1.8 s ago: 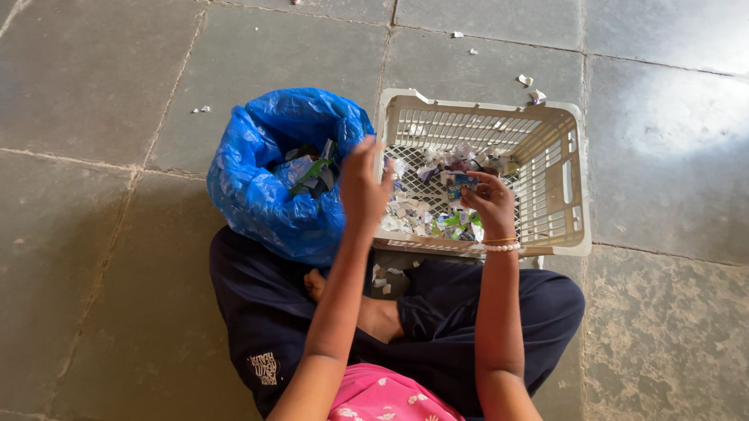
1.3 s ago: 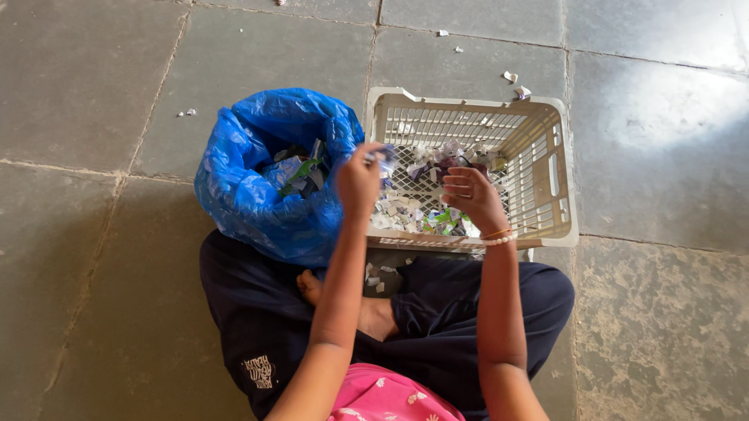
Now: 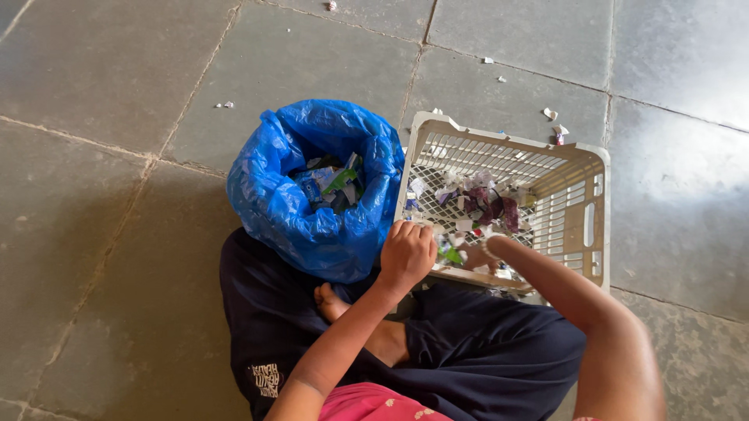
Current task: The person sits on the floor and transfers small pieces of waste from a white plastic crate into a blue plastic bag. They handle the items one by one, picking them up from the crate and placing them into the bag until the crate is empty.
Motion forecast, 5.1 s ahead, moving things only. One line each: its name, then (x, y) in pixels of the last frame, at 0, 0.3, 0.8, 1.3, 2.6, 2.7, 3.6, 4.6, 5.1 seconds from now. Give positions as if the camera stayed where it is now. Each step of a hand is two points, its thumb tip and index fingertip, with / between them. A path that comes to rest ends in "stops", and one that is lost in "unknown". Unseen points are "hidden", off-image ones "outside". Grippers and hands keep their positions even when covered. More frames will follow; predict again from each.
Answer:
lime green and yellow wrapper: (452, 254) (446, 250) (438, 243) (430, 238) (401, 161) (373, 160) (348, 194) stops
clump of small paper scraps: hidden hidden hidden hidden hidden hidden (506, 201) (519, 211) (501, 205)
left hand: (432, 235)/(428, 229) (434, 236)/(431, 232) (430, 235)/(430, 226) (429, 237)/(430, 230) (390, 155)/(383, 148) (365, 154)/(354, 141) (488, 227)/(465, 186) (352, 184)/(339, 153) (458, 193)/(444, 167)
right hand: (458, 259)/(456, 255) (426, 253)/(426, 246) (415, 257)/(411, 246) (432, 246)/(433, 240) (485, 223)/(489, 210) (487, 224)/(491, 209) (494, 204)/(503, 194) (509, 208)/(520, 199) (484, 214)/(495, 201)

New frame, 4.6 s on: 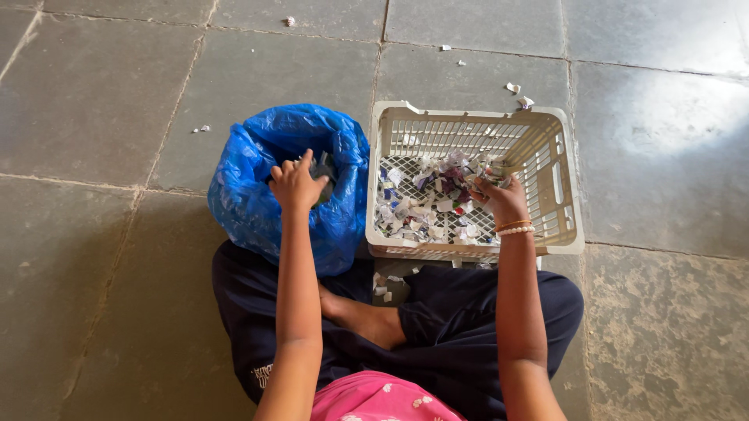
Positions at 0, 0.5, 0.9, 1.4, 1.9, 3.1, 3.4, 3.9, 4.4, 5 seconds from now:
clump of small paper scraps: (487, 180) (468, 176) (455, 180) (378, 152) (307, 175) (299, 184) stops
small green scrap: hidden hidden hidden hidden hidden (470, 188) (457, 190) (350, 126) (321, 176) (321, 176)
green and white paper scraps: hidden hidden hidden hidden hidden hidden hidden (477, 186) (451, 185) (437, 184)
left hand: (326, 180)/(309, 152) (422, 170)/(407, 148) (455, 184)/(455, 167) (382, 148)/(375, 142) (328, 190)/(331, 180) (461, 184)/(455, 158) (448, 180)/(456, 170) (341, 139)/(341, 131) (411, 169)/(390, 152) (421, 179)/(428, 166)
right hand: (480, 180)/(490, 171) (456, 189)/(465, 175) (451, 197)/(456, 171) (482, 183)/(490, 169) (480, 185)/(488, 172) (454, 194)/(464, 179) (446, 200)/(449, 180) (465, 193)/(470, 175) (442, 193)/(446, 173) (431, 197)/(434, 177)

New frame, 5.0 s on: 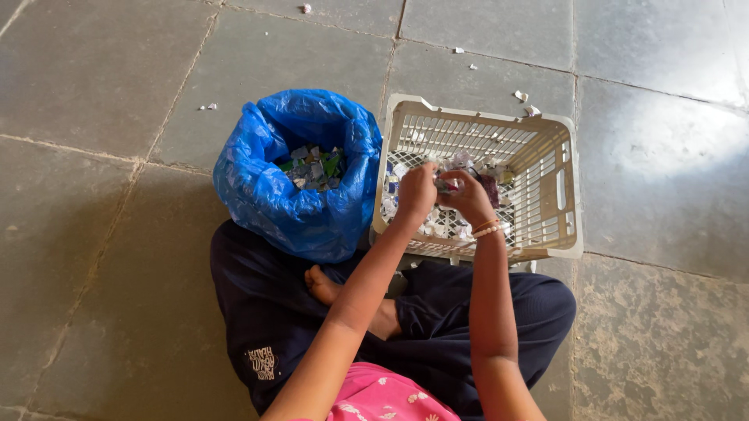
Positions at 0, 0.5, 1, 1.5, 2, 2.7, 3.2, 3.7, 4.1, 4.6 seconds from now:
green and white paper scraps: (442, 182) (374, 141) (313, 140) hidden hidden hidden hidden hidden hidden hidden
pink and white wrapper: hidden (484, 186) (478, 185) (484, 187) (483, 189) (474, 197) (473, 190) (462, 183) (477, 184) (455, 182)
left hand: (427, 176)/(434, 165) (365, 124)/(363, 116) (364, 141)/(334, 122) (349, 139)/(314, 123) (317, 148)/(314, 136) (320, 155)/(305, 124) (396, 163)/(376, 130) (455, 183)/(459, 170) (360, 142)/(358, 131) (460, 183)/(449, 156)
right hand: (435, 195)/(440, 176) (473, 191)/(479, 179) (468, 191)/(472, 181) (474, 190)/(477, 181) (475, 191)/(476, 182) (466, 198)/(466, 190) (464, 193)/(468, 184) (456, 196)/(462, 175) (472, 186)/(476, 171) (456, 182)/(457, 172)

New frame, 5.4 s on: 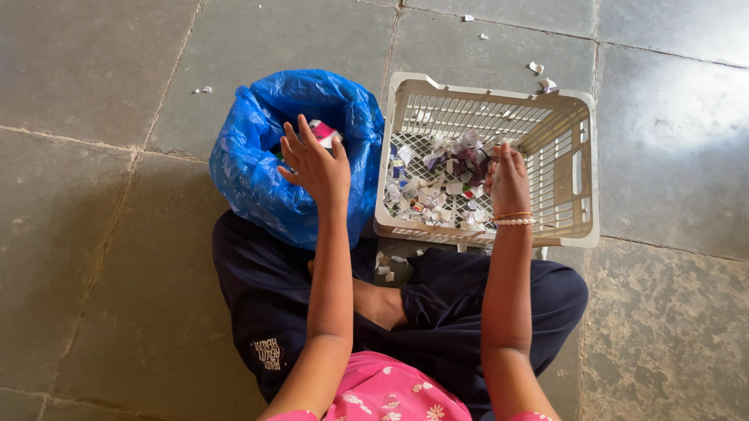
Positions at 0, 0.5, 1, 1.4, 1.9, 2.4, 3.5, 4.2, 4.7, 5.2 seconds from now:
crumpled translucent scrap: (493, 170) (465, 168) (311, 128) (293, 146) (293, 146) (293, 146) (293, 146) (293, 146) hidden hidden
maroon ribbon with black loop: (472, 165) (472, 165) (472, 165) (472, 165) (472, 165) (465, 161) (429, 128) (478, 149) (487, 154) (486, 157)
crumpled white paper with long strip: hidden hidden hidden hidden hidden hidden (436, 144) (433, 133) (303, 126) (302, 138)
left hand: (338, 138)/(304, 117) (472, 179)/(463, 156) (330, 141)/(297, 122) (297, 158)/(278, 143) (282, 233)/(262, 219) (292, 227)/(282, 217) (362, 258)/(367, 254) (436, 142)/(426, 141) (295, 127)/(280, 116) (376, 153)/(365, 124)
right hand: (505, 146)/(494, 152) (493, 146)/(478, 151) (502, 148)/(492, 152) (420, 110)/(394, 101) (432, 142)/(431, 138) (506, 171)/(497, 150) (445, 159)/(443, 144) (468, 180)/(471, 156) (472, 177)/(479, 157) (471, 179)/(478, 159)

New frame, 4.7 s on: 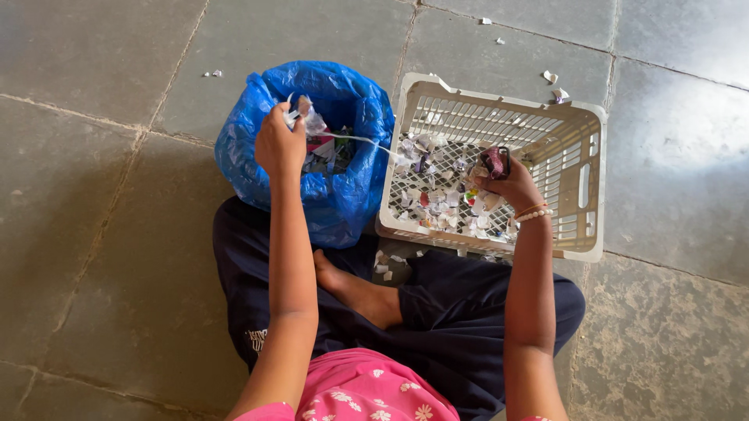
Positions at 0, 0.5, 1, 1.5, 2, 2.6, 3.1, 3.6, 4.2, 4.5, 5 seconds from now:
maroon ribbon with black loop: (495, 163) (494, 165) (502, 167) (493, 162) (519, 166) (499, 164) (461, 186) (457, 186) (458, 175) (462, 168) (455, 162)
crumpled white paper with long strip: (309, 119) (307, 132) (325, 120) (304, 134) stops
white and purple paper scrap: hidden hidden (483, 174) (468, 170) (437, 148) (320, 152) (320, 152) (320, 152) hidden hidden hidden
narrow wrapper strip: hidden hidden hidden (526, 145) (549, 155) (536, 150) (492, 150) (407, 79) (316, 145) stops
left hand: (301, 120)/(285, 108) (381, 151)/(372, 120) (327, 123)/(319, 106) (469, 166)/(453, 134) (438, 144)/(435, 138) (381, 133)/(374, 121) (483, 157)/(475, 147) (400, 96)/(396, 91) (372, 130)/(368, 117) (464, 172)/(458, 146) (441, 154)/(441, 148)
right hand: (477, 181)/(485, 161) (475, 183)/(483, 164) (479, 182)/(489, 162) (472, 179)/(478, 155) (494, 177)/(504, 153) (475, 179)/(484, 153) (449, 204)/(458, 187) (461, 202)/(458, 179) (454, 191)/(460, 170) (455, 186)/(461, 167) (455, 185)/(463, 165)

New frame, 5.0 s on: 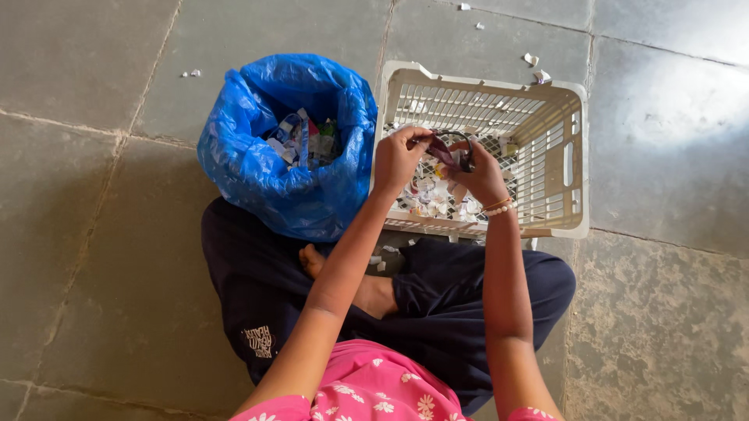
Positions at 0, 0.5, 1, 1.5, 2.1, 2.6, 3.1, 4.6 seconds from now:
maroon ribbon with black loop: (442, 150) (435, 148) (400, 127) (300, 101) (322, 136) (311, 143) (311, 143) hidden
pale white scrap: hidden hidden (464, 158) (467, 165) (463, 167) (460, 169) (438, 170) hidden
left hand: (429, 144)/(429, 138) (412, 129)/(411, 122) (355, 100)/(355, 92) (231, 76)/(226, 66) (326, 155)/(329, 153) (345, 127)/(347, 121) (451, 191)/(428, 145) (336, 143)/(306, 108)
right hand: (445, 175)/(452, 154) (445, 174)/(452, 153) (454, 172)/(461, 151) (466, 173)/(472, 157) (464, 175)/(470, 160) (461, 174)/(465, 159) (443, 175)/(443, 158) (456, 177)/(456, 167)

